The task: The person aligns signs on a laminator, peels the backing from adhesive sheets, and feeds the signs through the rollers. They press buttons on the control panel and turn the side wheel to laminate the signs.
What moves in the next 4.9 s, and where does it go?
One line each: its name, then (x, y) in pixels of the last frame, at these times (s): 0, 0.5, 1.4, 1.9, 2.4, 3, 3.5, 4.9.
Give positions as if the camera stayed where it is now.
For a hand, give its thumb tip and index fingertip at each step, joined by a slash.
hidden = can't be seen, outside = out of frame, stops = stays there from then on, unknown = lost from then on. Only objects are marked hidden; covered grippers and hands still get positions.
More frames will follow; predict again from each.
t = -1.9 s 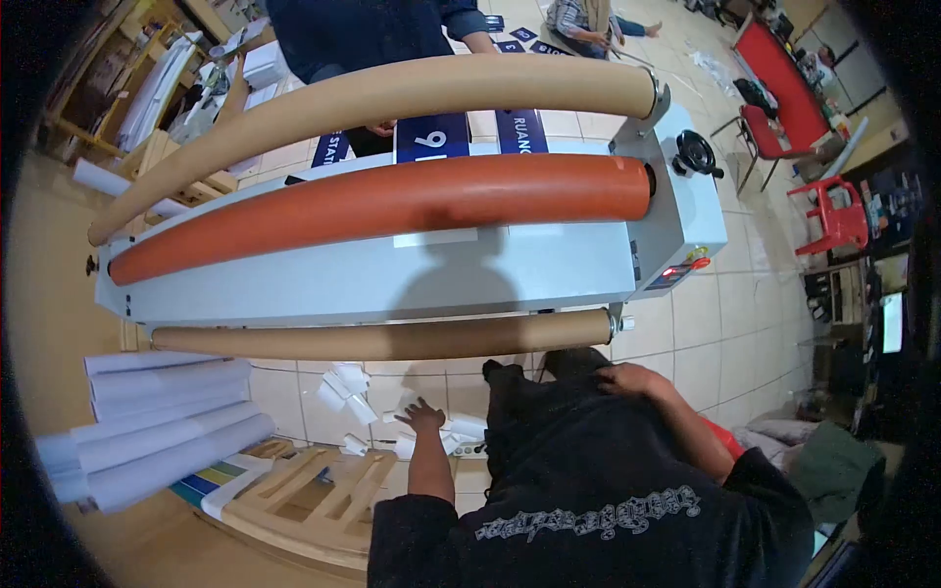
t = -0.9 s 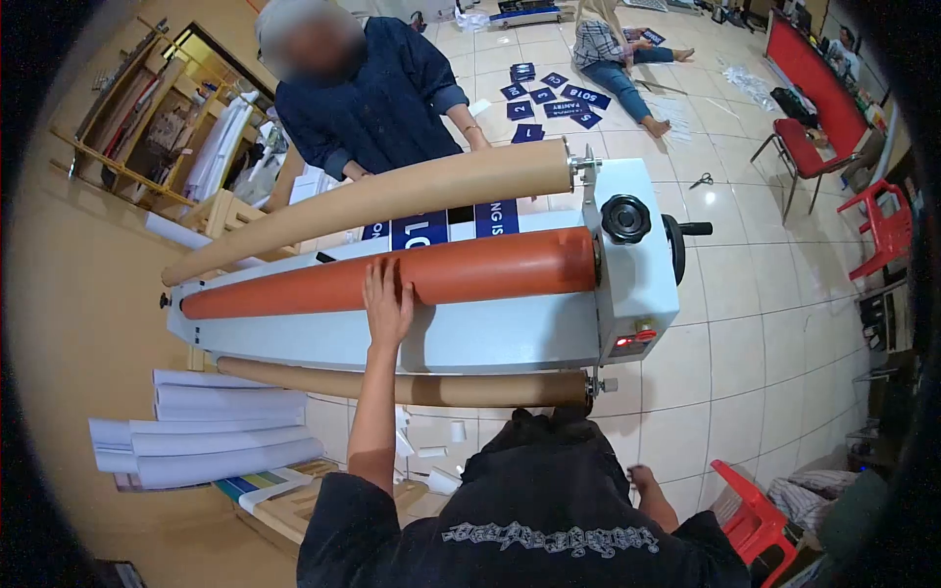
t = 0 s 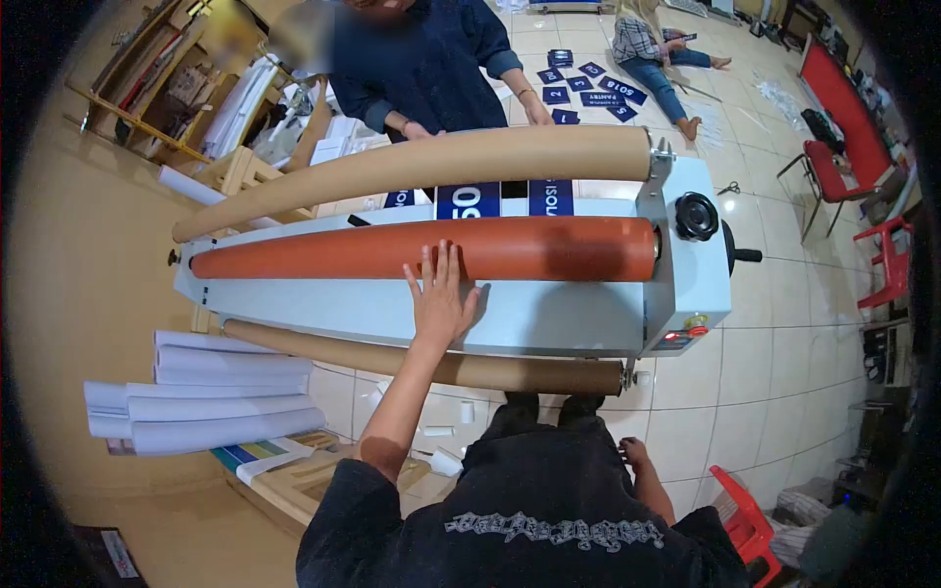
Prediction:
left hand: (475, 291)/(449, 248) (428, 319)/(410, 282) (415, 276)/(412, 243) (416, 291)/(413, 257) unknown
right hand: (619, 441)/(618, 439) (605, 433)/(607, 430) (693, 343)/(697, 335) (692, 343)/(697, 337) (694, 343)/(697, 336) (618, 444)/(615, 447) (681, 398)/(679, 398) (665, 404)/(646, 394)

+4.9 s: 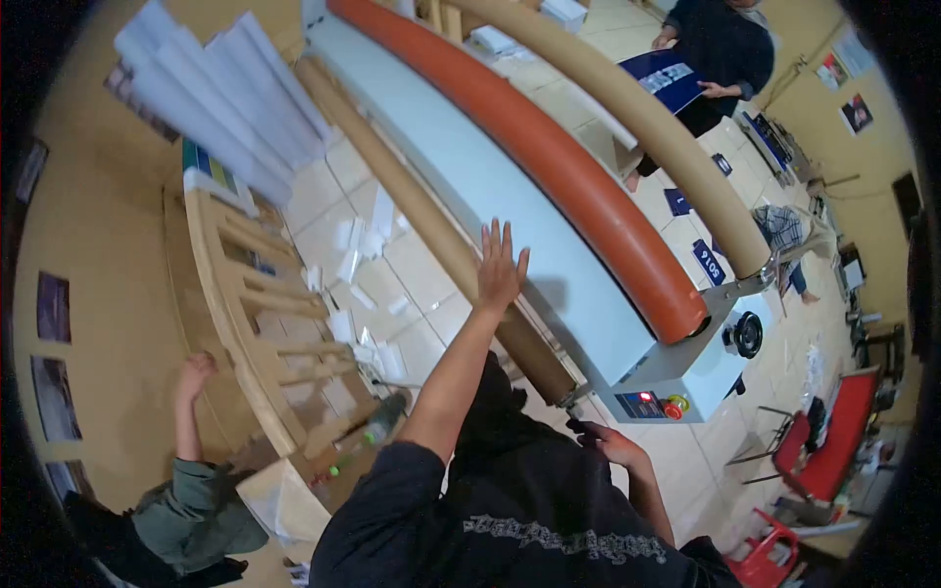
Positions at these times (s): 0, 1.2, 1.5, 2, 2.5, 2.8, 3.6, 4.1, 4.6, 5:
black round adjustment knob: (747, 334) (747, 334) (747, 334) (747, 334) (747, 334) (747, 334) (747, 334) (749, 337) (761, 347) (751, 336)
left hand: (526, 251)/(505, 224) (469, 165)/(472, 158) (475, 155)/(480, 150) (492, 148)/(497, 146) (500, 152)/(500, 128) (554, 167)/(560, 133) (455, 275)/(452, 274) (445, 283)/(449, 277) (485, 259)/(454, 233) (463, 265)/(431, 253)
right hand: (586, 447)/(577, 426) (578, 270)/(585, 264) (579, 259)/(585, 256) (575, 241)/(584, 243) (724, 393)/(742, 394) (693, 409)/(709, 406) (607, 472)/(607, 466) (760, 326)/(764, 362) (761, 317)/(758, 341) (746, 332)/(755, 335)

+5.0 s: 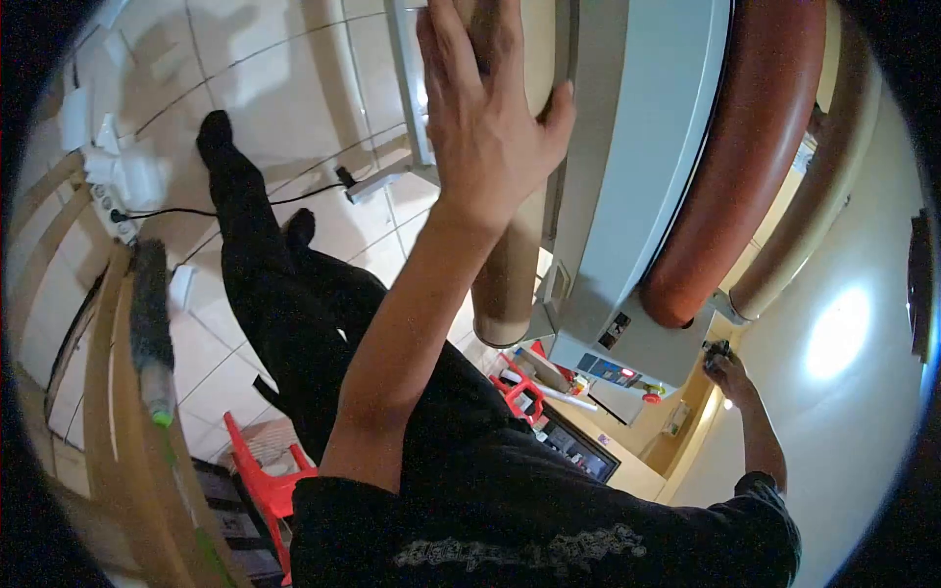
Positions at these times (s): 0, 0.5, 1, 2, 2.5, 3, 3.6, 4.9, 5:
black round adjustment knob: (716, 356) (716, 355) (717, 355) (717, 352) (715, 357) (715, 356) (714, 359) (713, 347) (704, 338)
left hand: (558, 77)/outside (570, 85)/outside (555, 87)/outside (556, 86)/outside (554, 86)/outside (555, 86)/outside (562, 87)/outside (703, 187)/(734, 145) (702, 187)/(731, 143)
right hand: (717, 353)/(711, 349) (734, 336)/(708, 346) (720, 360)/(730, 338) (724, 346)/(709, 351) (725, 347)/(708, 355) (708, 371)/(726, 341) (724, 337)/(707, 350) (734, 346)/(733, 340) (732, 340)/(717, 346)

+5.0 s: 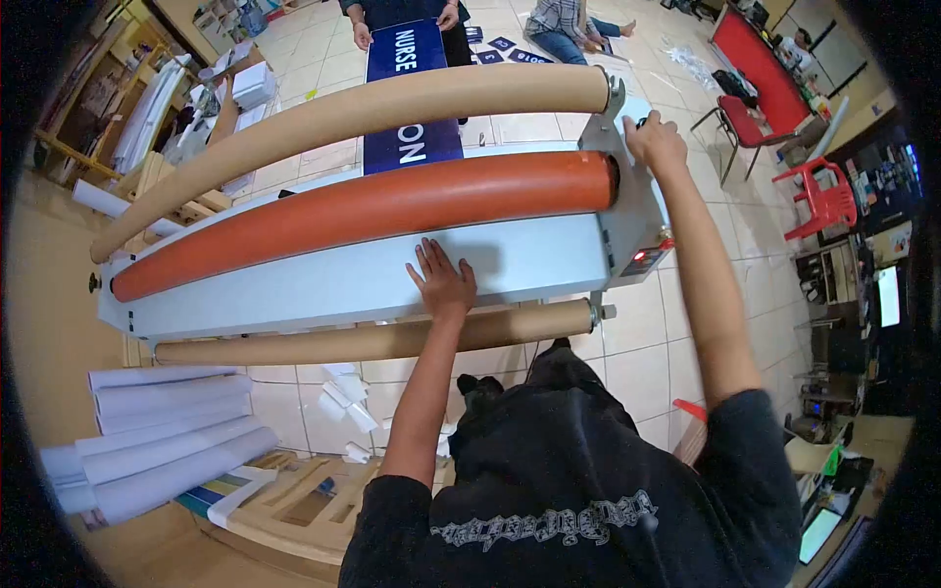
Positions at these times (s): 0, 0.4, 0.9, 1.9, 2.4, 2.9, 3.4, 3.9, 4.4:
right hand: (631, 122)/(654, 118) (640, 145)/(636, 126) (642, 159)/(632, 140) (634, 133)/(631, 116) (631, 118)/(652, 115) (626, 131)/(630, 114) (633, 123)/(639, 120) (640, 151)/(640, 132) (642, 153)/(660, 119)

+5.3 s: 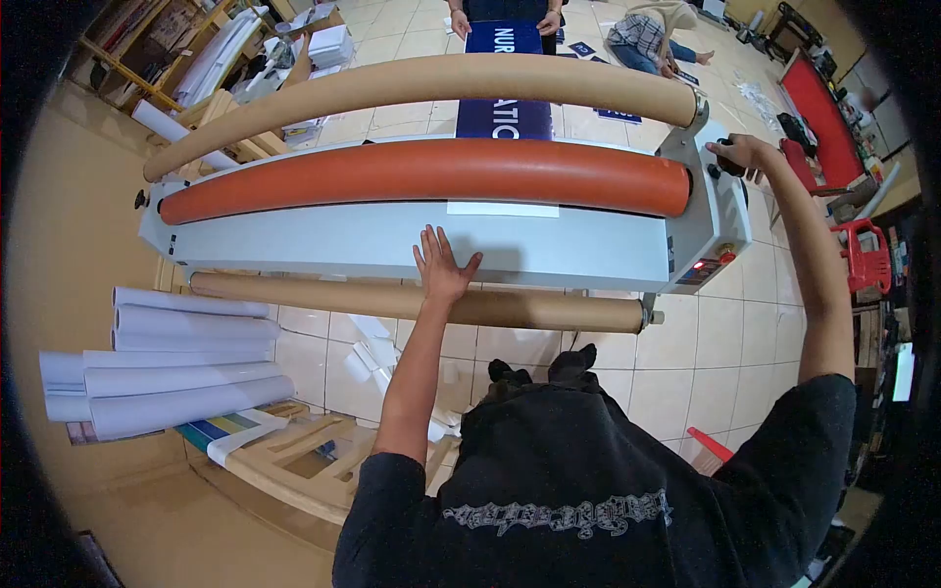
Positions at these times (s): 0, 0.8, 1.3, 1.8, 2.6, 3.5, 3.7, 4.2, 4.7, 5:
blue NURSE STATION sign: (504, 103) (504, 103) (504, 103) (494, 191) (467, 249) (367, 307) (431, 269) (518, 229) (502, 247) (508, 256)
right hand: (708, 150)/(728, 145) (710, 138)/(724, 129) (570, 245)/(574, 242) (560, 270)/(564, 271) (553, 327)/(554, 323) (540, 379)/(536, 375) (551, 338)/(545, 339) (545, 326)/(536, 323) (537, 341)/(528, 339) (529, 348)/(523, 348)

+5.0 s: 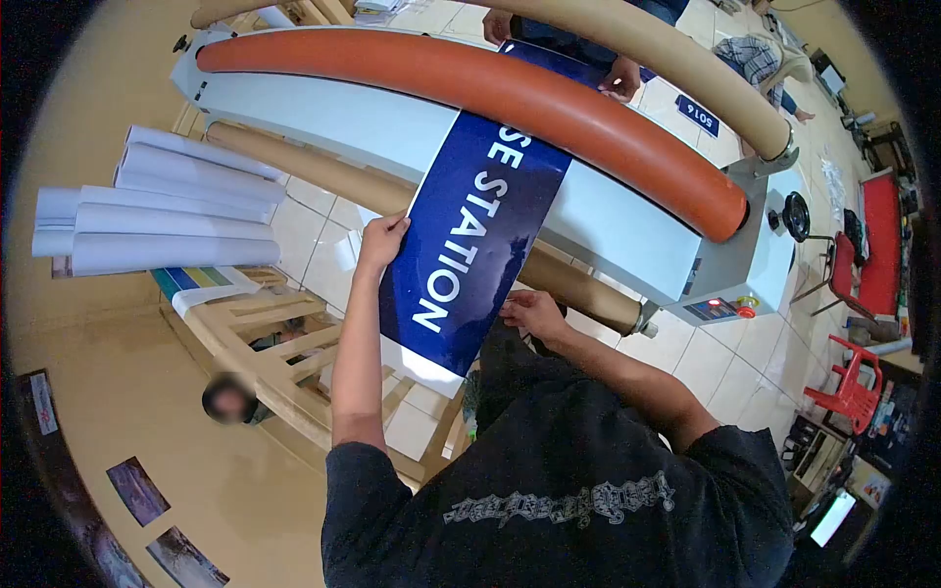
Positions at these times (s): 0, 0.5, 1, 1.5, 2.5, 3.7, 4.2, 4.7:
blue NURSE STATION sign: (485, 198) (469, 210) (456, 217) (458, 223) (453, 226) (453, 225) (450, 230) (447, 232)
left hand: (408, 220)/(407, 212) (392, 231)/(392, 225) (377, 229)/(388, 235) (367, 222)/(387, 232) (366, 223)/(389, 235) (367, 225)/(387, 233) (367, 231)/(384, 239) (374, 249)/(383, 244)
right hand: (505, 304)/(499, 301) (484, 321)/(483, 321) (480, 320)/(477, 320) (481, 320)/(480, 314) (476, 330)/(478, 322) (466, 344)/(471, 340) (461, 348)/(466, 348) (457, 352)/(464, 350)

